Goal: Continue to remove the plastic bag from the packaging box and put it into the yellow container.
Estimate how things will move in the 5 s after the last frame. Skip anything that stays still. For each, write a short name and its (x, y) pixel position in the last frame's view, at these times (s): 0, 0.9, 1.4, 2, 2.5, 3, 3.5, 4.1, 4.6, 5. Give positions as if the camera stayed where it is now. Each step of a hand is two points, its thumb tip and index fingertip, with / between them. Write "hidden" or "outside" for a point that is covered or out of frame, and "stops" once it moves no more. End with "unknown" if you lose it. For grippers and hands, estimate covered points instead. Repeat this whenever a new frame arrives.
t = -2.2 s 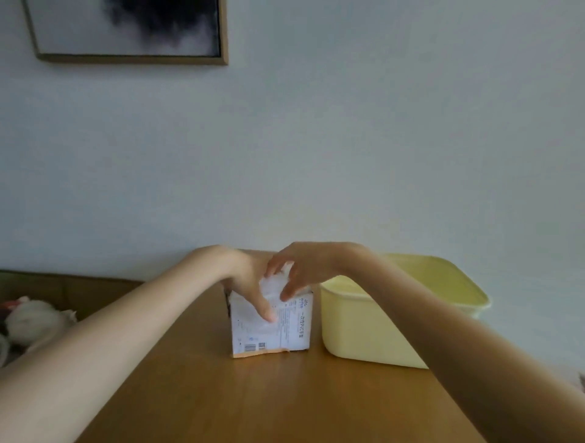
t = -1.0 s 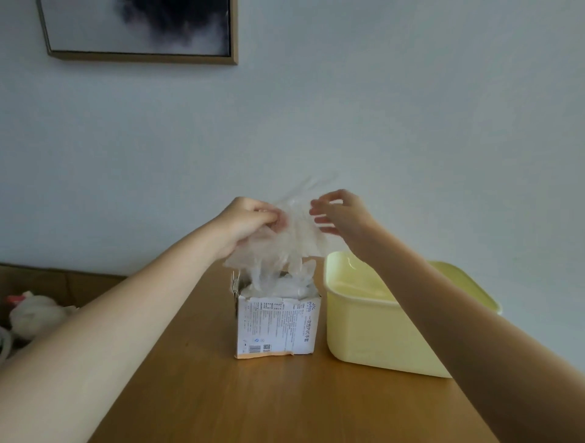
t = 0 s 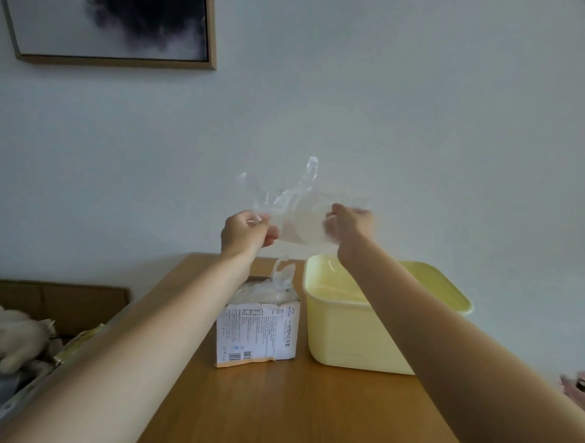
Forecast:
clear plastic glove: (302, 212) (327, 231) (369, 279) (360, 294) hidden hidden hidden hidden hidden hidden
clear plastic glove: hidden hidden hidden hidden (276, 284) (271, 271) (250, 279) (257, 232) (291, 200) (318, 223)
left hand: (262, 221)/(266, 217) (286, 213)/(274, 241) (353, 299)/(354, 297) (345, 306)/(336, 304) (272, 287)/(277, 274) (272, 270)/(261, 279) (256, 254)/(257, 265) (250, 157)/(256, 166) (260, 167)/(269, 183) (319, 194)/(313, 169)
right hand: (330, 211)/(329, 213) (375, 191)/(374, 198) (412, 277)/(405, 278) (376, 311)/(379, 312) (289, 275)/(281, 265) (287, 237)/(277, 240) (250, 291)/(261, 294) (229, 304)/(238, 298) (310, 206)/(314, 215) (321, 203)/(316, 209)

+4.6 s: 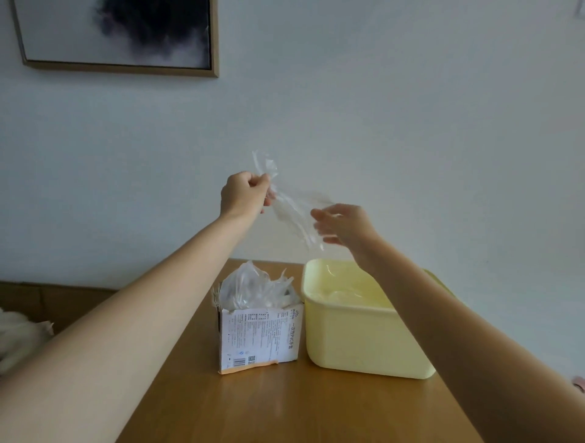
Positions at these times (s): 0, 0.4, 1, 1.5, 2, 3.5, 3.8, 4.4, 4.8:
clear plastic glove: (291, 206) (317, 228) (350, 273) (373, 293) (358, 293) hidden hidden hidden hidden
clear plastic glove: hidden hidden hidden hidden hidden (254, 247) (284, 255) (353, 274) (373, 295)
left hand: (261, 173)/(269, 189) (318, 201)/(313, 176) (297, 233)/(292, 233) (339, 304)/(350, 308) (344, 314)/(333, 309) (255, 199)/(247, 205) (289, 200)/(281, 209) (293, 214)/(290, 215) (347, 315)/(346, 310)
right hand: (310, 212)/(313, 220) (320, 209)/(315, 215) (408, 261)/(395, 265) (413, 282)/(408, 284) (379, 322)/(374, 319) (250, 260)/(259, 266) (287, 214)/(286, 229) (392, 251)/(388, 255) (406, 292)/(408, 298)

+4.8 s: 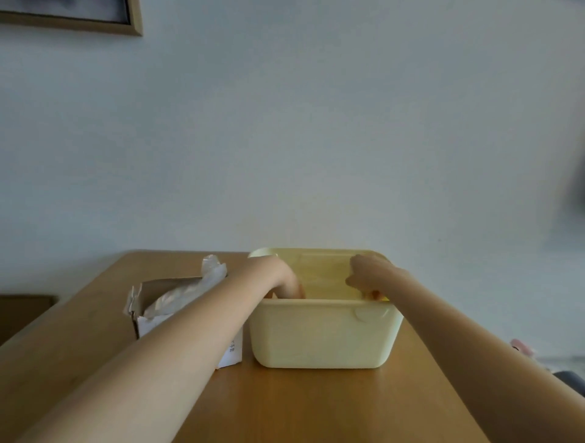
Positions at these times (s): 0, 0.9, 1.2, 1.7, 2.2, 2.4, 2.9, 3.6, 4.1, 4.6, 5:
clear plastic glove: hidden (211, 280) (198, 284) (205, 241) (285, 211) (300, 220) (287, 240) (304, 265) (314, 282) hidden hidden
left hand: (296, 308)/(297, 302) (205, 253)/(218, 264) (191, 276)/(212, 262) (196, 300)/(194, 291) (250, 237)/(279, 229) (213, 165)/(277, 186) (278, 195)/(270, 206) (278, 203)/(271, 186) (284, 311)/(275, 304) (285, 258)/(289, 253) (179, 281)/(198, 274)
right hand: (359, 278)/(359, 284) (219, 250)/(233, 256) (186, 265)/(193, 272) (259, 179)/(254, 180) (306, 197)/(304, 195) (319, 191)/(317, 193) (298, 196)/(300, 219) (362, 251)/(357, 260) (345, 256)/(342, 251) (302, 264)/(307, 265) (208, 275)/(227, 266)

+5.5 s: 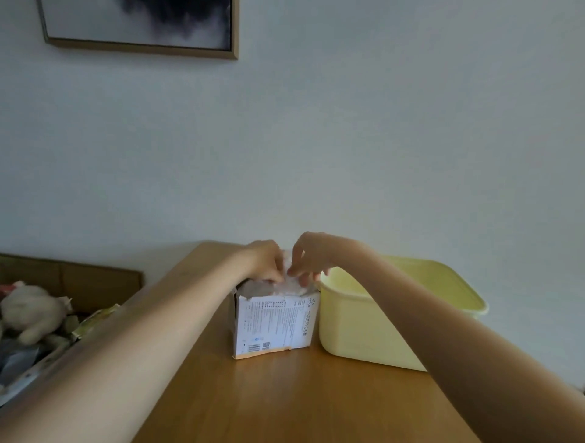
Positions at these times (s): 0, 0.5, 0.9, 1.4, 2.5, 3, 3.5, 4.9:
clear plastic glove: (288, 277) (279, 270) (278, 256) (345, 229) (354, 250) (386, 273) (379, 285) hidden
left hand: (283, 279)/(282, 281) (286, 239)/(285, 245) (268, 289)/(272, 289) (279, 193)/(284, 192) (301, 215)/(288, 218) (351, 295)/(360, 289) (358, 299)/(342, 296) (287, 264)/(287, 273)
right hand: (290, 272)/(295, 274) (273, 257)/(282, 261) (294, 213)/(292, 218) (334, 169)/(340, 177) (409, 234)/(412, 246) (426, 277)/(421, 277) (405, 315)/(408, 309) (302, 231)/(295, 238)

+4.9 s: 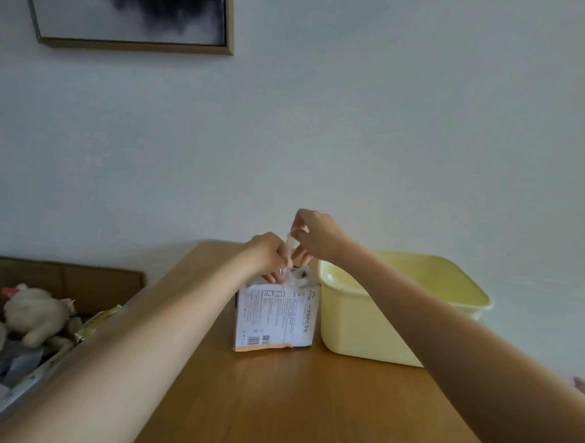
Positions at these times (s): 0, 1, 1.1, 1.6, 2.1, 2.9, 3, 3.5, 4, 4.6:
clear plastic glove: (292, 256) (370, 240) (375, 240) (348, 226) (348, 222) (394, 274) (395, 280) (382, 287) hidden hidden
left hand: (287, 262)/(287, 271) (346, 195)/(337, 182) (380, 217)/(375, 207) (337, 194)/(335, 194) (321, 197)/(317, 200) (395, 290)/(389, 252) (380, 294)/(383, 260) (395, 309)/(380, 305) (347, 252)/(357, 257) (273, 283)/(280, 280)
right hand: (301, 228)/(294, 236) (357, 162)/(352, 165) (349, 165)/(346, 167) (363, 209)/(361, 228) (372, 205)/(373, 216) (424, 273)/(417, 278) (419, 279)/(412, 286) (393, 304)/(397, 305) (379, 285)/(386, 282) (278, 286)/(286, 277)

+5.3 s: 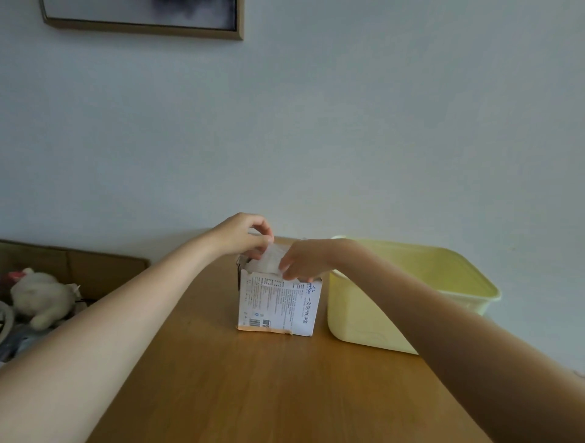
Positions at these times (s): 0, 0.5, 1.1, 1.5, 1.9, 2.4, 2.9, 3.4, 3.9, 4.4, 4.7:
clear plastic glove: (270, 258) (273, 234) (283, 216) (298, 225) (334, 198) (365, 219) (401, 268) (389, 280) hidden hidden hidden
clear plastic glove: hidden hidden hidden hidden (294, 232) (294, 232) (294, 232) (294, 232) (294, 232) (274, 210) (314, 204)
left hand: (272, 238)/(272, 241) (278, 190)/(282, 195) (271, 152)/(276, 156) (316, 190)/(307, 180) (346, 176)/(324, 160) (328, 199)/(323, 199) (370, 280)/(383, 270) (371, 295)/(358, 289) (300, 242)/(303, 207) (280, 187)/(277, 173) (306, 243)/(307, 247)
right hand: (283, 271)/(276, 269) (268, 278)/(278, 273) (293, 207)/(302, 218) (322, 187)/(329, 189) (334, 182)/(329, 189) (409, 214)/(406, 221) (442, 261)/(441, 269) (411, 306)/(409, 302) (308, 235)/(305, 211) (283, 194)/(284, 204) (323, 184)/(315, 187)

